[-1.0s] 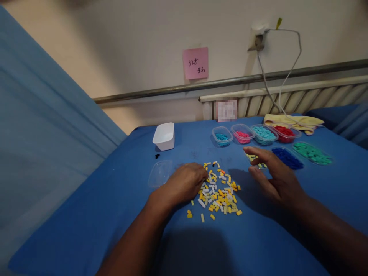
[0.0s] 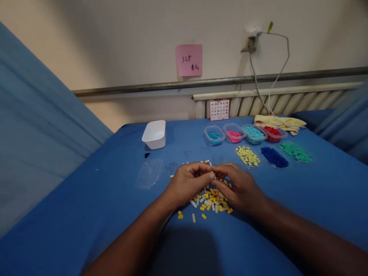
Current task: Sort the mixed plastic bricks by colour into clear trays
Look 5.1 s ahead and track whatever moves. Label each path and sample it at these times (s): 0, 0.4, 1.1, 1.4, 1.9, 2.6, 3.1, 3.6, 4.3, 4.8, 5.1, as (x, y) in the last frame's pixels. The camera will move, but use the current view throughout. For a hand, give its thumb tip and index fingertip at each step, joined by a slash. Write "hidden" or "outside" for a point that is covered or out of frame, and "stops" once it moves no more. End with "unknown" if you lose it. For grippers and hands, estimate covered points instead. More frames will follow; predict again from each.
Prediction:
left hand: (216, 175)/(216, 173) (215, 172)/(215, 169) (216, 175)/(217, 174) (186, 156)/(189, 153) (187, 174)/(195, 170) (182, 176)/(192, 172) (181, 176)/(186, 177) (212, 173)/(214, 173) (188, 171)/(193, 168) (187, 170)/(192, 167) (191, 171)/(192, 174)
right hand: (215, 181)/(211, 173) (215, 177)/(211, 174) (219, 174)/(214, 173) (249, 147)/(245, 145) (245, 155)/(242, 153) (213, 195)/(204, 188) (219, 188)/(214, 189) (213, 173)/(212, 172) (238, 164)/(233, 162) (232, 171)/(226, 171) (231, 173)/(225, 173)

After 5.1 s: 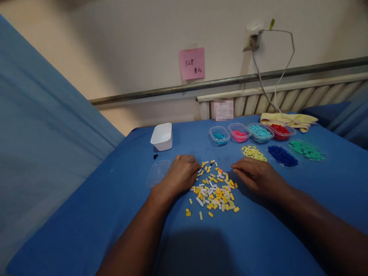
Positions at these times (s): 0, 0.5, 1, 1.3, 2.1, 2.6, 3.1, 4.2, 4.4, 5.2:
left hand: (197, 171)/(199, 174) (224, 176)/(221, 181) (199, 161)/(202, 160) (203, 166)/(206, 167) (226, 174)/(225, 176) (204, 164)/(209, 161) (193, 167)/(195, 169) (181, 185)/(183, 184) (183, 185)/(185, 186) (207, 177)/(206, 176)
right hand: (237, 172)/(230, 172) (222, 181)/(215, 173) (250, 155)/(249, 153) (253, 155)/(251, 151) (227, 178)/(221, 175) (256, 156)/(252, 152) (236, 180)/(233, 181) (237, 179)/(233, 180) (237, 178)/(233, 180) (224, 180)/(219, 175)

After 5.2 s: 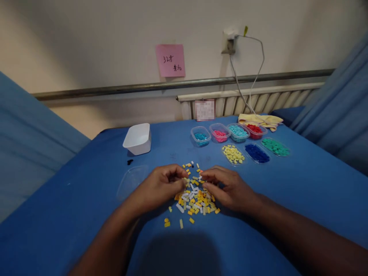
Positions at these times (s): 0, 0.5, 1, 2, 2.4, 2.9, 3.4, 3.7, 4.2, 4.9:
small pale yellow brick: hidden (204, 175) (215, 163) hidden hidden hidden hidden hidden hidden hidden
left hand: (188, 183)/(188, 181) (207, 176)/(201, 176) (203, 174)/(201, 166) (171, 169)/(175, 167) (175, 183)/(180, 185) (190, 185)/(197, 187) (204, 176)/(204, 176) (208, 175)/(205, 174) (187, 180)/(189, 181) (190, 199)/(196, 201)
right hand: (205, 185)/(200, 180) (204, 179)/(203, 177) (217, 164)/(216, 163) (238, 152)/(235, 149) (219, 179)/(214, 181) (217, 178)/(212, 180) (207, 181)/(202, 178) (205, 180)/(202, 179) (236, 154)/(233, 151) (211, 203)/(207, 208)

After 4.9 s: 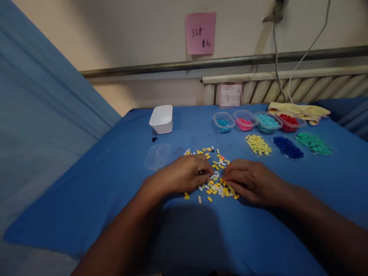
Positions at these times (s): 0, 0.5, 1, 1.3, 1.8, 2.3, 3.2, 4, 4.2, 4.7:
left hand: (207, 177)/(212, 180) (202, 185)/(215, 182) (204, 185)/(210, 185) (210, 184)/(209, 188) (205, 173)/(207, 176) (225, 162)/(221, 162) (228, 160)/(225, 157) (209, 143)/(207, 140) (198, 142)/(196, 141) (189, 172)/(196, 176)
right hand: (228, 185)/(223, 188) (223, 188)/(224, 193) (223, 190)/(220, 193) (220, 195)/(215, 196) (216, 190)/(212, 193) (222, 163)/(219, 160) (225, 159)/(221, 158) (266, 141)/(260, 137) (264, 143)/(261, 138) (239, 160)/(234, 162)

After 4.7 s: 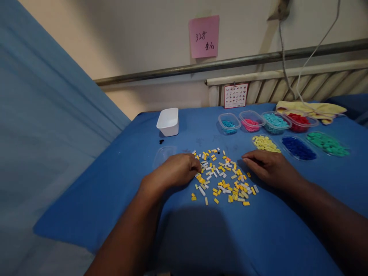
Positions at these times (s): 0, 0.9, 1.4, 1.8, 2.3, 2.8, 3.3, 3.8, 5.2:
left hand: (195, 173)/(203, 177) (197, 186)/(196, 193) (195, 177)/(197, 181) (207, 172)/(205, 177) (235, 156)/(233, 158) (219, 152)/(221, 152) (194, 151)/(198, 150) (199, 178)/(203, 179) (203, 167)/(206, 170)
right hand: (245, 161)/(240, 162) (246, 158)/(242, 160) (240, 163)/(234, 165) (232, 170)/(227, 166) (235, 161)/(232, 157) (258, 142)/(259, 142) (266, 141)/(270, 142) (238, 178)/(236, 178) (239, 199)/(238, 200)

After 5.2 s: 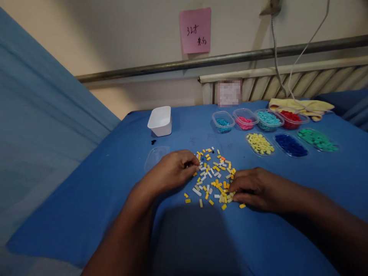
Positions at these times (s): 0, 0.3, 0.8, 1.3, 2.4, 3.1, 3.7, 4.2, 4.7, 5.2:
pile of yellow and white bricks: (214, 179) (214, 179) (214, 179) (212, 182) (218, 187) (218, 191) (218, 191) (216, 191) (220, 191) (220, 191)
left hand: (197, 169)/(200, 171) (190, 167)/(195, 168) (187, 165)/(192, 166) (203, 151)/(204, 146) (210, 151)/(215, 147) (202, 151)/(211, 149) (189, 139)/(206, 146) (200, 143)/(216, 151) (207, 157)/(208, 163) (205, 195)/(214, 199)
right hand: (234, 201)/(234, 201) (238, 171)/(235, 174) (237, 169)/(234, 172) (218, 184)/(214, 161) (217, 162)/(205, 157) (234, 151)/(222, 148) (225, 174)/(211, 168) (228, 238)/(212, 214) (233, 178)/(227, 177) (232, 166)/(228, 167)

